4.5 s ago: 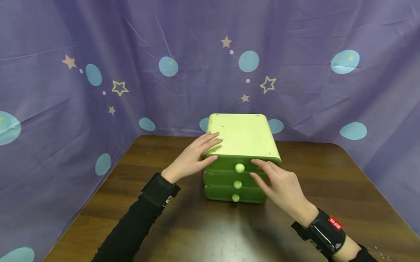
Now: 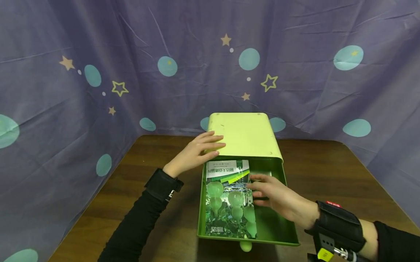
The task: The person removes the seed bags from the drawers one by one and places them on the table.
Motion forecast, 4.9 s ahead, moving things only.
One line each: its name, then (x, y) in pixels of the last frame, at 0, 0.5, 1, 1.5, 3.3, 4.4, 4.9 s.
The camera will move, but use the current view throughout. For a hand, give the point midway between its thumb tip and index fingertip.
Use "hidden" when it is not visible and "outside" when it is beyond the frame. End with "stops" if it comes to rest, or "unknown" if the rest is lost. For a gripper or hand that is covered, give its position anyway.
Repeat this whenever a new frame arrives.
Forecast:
green gourd seed bag: (230, 199) (232, 193) (245, 211) (260, 214) hidden hidden hidden
right hand: (255, 181) (258, 182) (270, 194) (287, 194) unknown

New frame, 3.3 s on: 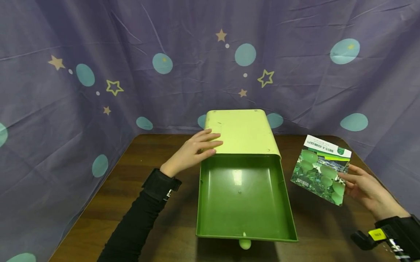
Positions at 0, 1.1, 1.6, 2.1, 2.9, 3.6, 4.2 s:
green plastic drawer with round knob: (245, 198) (245, 198) (245, 198) (245, 198) (245, 198) (245, 198) (244, 186)

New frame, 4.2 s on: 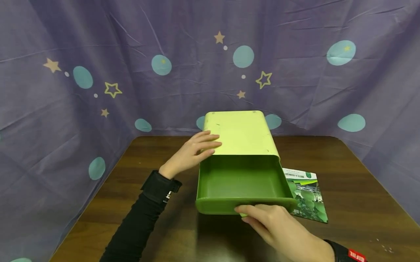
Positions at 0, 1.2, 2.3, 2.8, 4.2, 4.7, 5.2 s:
green plastic drawer with round knob: (244, 186) (239, 163) stops
green plastic drawer with round knob: hidden (237, 179) (238, 186) (241, 198) (243, 214) stops
right hand: (242, 219) (238, 174) (239, 203) (243, 225) outside outside outside

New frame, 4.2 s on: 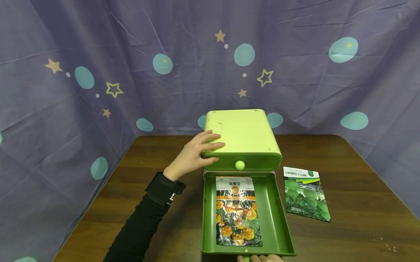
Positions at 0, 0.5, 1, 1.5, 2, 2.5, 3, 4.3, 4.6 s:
orange marigold seed bag: (237, 211) (237, 211) (237, 211) (237, 211) (237, 211) (230, 215) (228, 213) hidden (248, 215)

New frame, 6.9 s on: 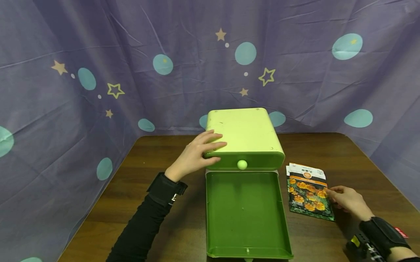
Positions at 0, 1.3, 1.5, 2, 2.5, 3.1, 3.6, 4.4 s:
green plastic drawer with round knob: (247, 214) (247, 214) (247, 213) (247, 212) (247, 210) (244, 190) (242, 178) (242, 178)

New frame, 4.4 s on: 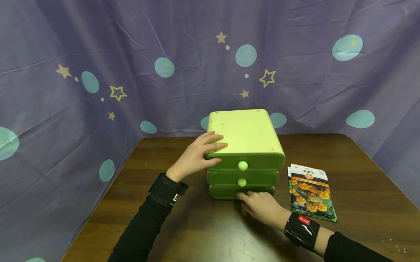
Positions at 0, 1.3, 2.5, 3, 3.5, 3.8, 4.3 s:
green plastic drawer with round knob: (241, 193) (244, 209) hidden hidden (247, 225) stops
right hand: (244, 202) (249, 233) unknown

